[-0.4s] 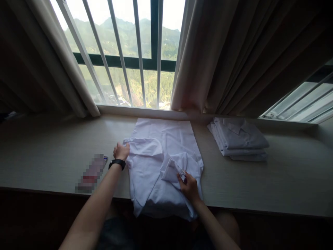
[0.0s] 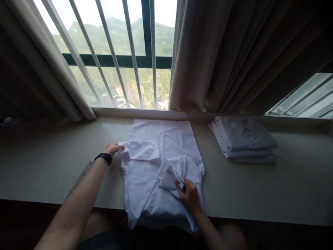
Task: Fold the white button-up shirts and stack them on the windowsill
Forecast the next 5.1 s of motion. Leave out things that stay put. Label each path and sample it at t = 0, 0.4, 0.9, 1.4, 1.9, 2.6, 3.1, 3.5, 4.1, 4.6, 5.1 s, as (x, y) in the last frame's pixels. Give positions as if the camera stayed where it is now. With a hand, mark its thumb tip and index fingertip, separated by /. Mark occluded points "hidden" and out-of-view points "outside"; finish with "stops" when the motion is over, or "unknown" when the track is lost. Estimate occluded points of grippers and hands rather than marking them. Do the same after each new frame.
white button-up shirt: (162, 169) (165, 166) (168, 163) (164, 167) (161, 180) stops
right hand: (176, 182)/(177, 181) (179, 183)/(177, 180) (181, 184)/(178, 178) (187, 182)/(185, 179) (194, 199)/(187, 195) (175, 226)/(173, 217) (172, 225)/(167, 217) (173, 223)/(167, 215) (172, 223)/(166, 216) (174, 220)/(168, 217) (185, 219)/(182, 203)

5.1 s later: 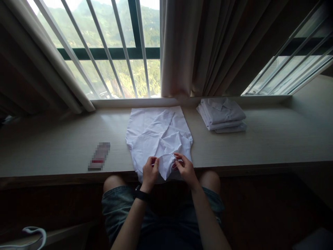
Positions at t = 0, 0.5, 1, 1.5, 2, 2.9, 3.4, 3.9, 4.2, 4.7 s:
left hand: (158, 159)/(158, 161) (164, 160)/(163, 160) (164, 159)/(163, 159) (166, 162)/(168, 160) (167, 163)/(168, 162) (168, 166)/(170, 165) (168, 165)/(170, 166) (165, 165)/(168, 166) stops
right hand: (176, 161)/(174, 154) (170, 164)/(169, 160) (172, 164)/(167, 160) (172, 164)/(166, 160) (172, 163)/(168, 164) (173, 165)/(168, 164) (174, 165)/(169, 164) (172, 165)/(169, 165) (168, 166)/(166, 166) (170, 164)/(167, 165)

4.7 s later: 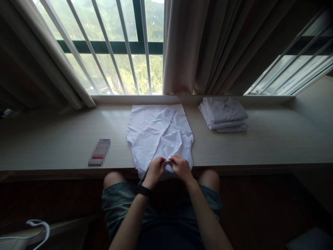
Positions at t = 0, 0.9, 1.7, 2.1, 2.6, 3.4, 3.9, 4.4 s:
left hand: (165, 162)/(167, 163) (168, 164)/(167, 157) (153, 136)/(150, 124) (148, 148)/(150, 143) (147, 149)/(150, 141) (148, 148)/(150, 142) (144, 150)/(146, 144) (140, 155)/(141, 146)
right hand: (171, 161)/(168, 163) (170, 159)/(170, 154) (165, 118)/(168, 118) (152, 88)/(156, 85) (147, 106)/(149, 104) (156, 125)/(157, 119) (179, 145)/(180, 138) (190, 140)/(192, 140)

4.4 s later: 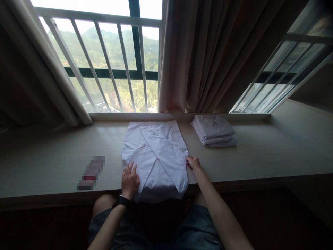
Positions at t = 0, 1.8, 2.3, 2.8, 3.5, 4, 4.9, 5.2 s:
white button-up shirt: (155, 160) (147, 162) (147, 163) (144, 160) (144, 162) stops
left hand: (136, 174)/(137, 164) (164, 176)/(169, 175) (162, 173)/(162, 178) (160, 177)/(160, 179) (127, 177)/(120, 175) (123, 174)/(121, 175) (126, 174)/(117, 166) (127, 187)/(123, 186)
right hand: (185, 156)/(188, 156) (161, 124)/(160, 127) (155, 136)/(155, 132) (151, 156)/(152, 149) unknown

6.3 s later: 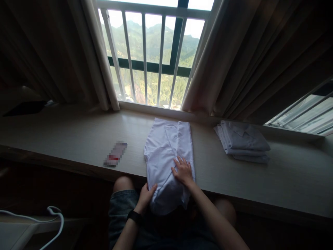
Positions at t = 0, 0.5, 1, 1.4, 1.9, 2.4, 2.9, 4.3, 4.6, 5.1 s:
white button-up shirt: (169, 161) (169, 158) (169, 158) (169, 157) (170, 154) (169, 154) (170, 154) (177, 159) stops
left hand: (157, 184)/(155, 182) (146, 170)/(144, 170) (149, 154)/(148, 150) (150, 154)/(148, 149) (150, 153)/(148, 149) (150, 153)/(148, 148) (150, 153)/(147, 149) (180, 144)/(181, 138) (170, 151)/(171, 146) (170, 160)/(172, 152)
right hand: (172, 167)/(173, 158) (168, 159)/(171, 152) (170, 136)/(169, 132) (174, 126)/(173, 124) (171, 128)/(173, 125) (172, 129)/(175, 125) (172, 130)/(174, 126) (178, 144)/(178, 139) (184, 137)/(183, 134) (163, 126)/(163, 125)

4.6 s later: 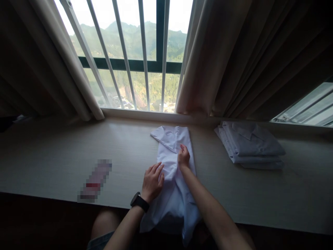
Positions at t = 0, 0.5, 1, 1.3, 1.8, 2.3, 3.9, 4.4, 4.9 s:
white button-up shirt: (173, 177) (175, 176) (178, 177) (174, 175) (174, 175) (175, 179) (173, 183) (174, 186) (180, 177)
left hand: (163, 173)/(165, 164) (165, 184)/(167, 171) (164, 187)/(169, 171) (164, 188)/(169, 172) (152, 192)/(150, 184) (158, 219)/(163, 208) (152, 229)/(150, 232) (146, 168)/(142, 169) (165, 158)/(166, 154)
right hand: (181, 149)/(179, 144) (155, 135)/(155, 133) (177, 126)/(178, 123) (168, 152)/(168, 145) (193, 216)/(193, 202) (192, 228)/(190, 214) (194, 169)/(195, 169) (208, 218)/(210, 219) (205, 209)/(202, 211)

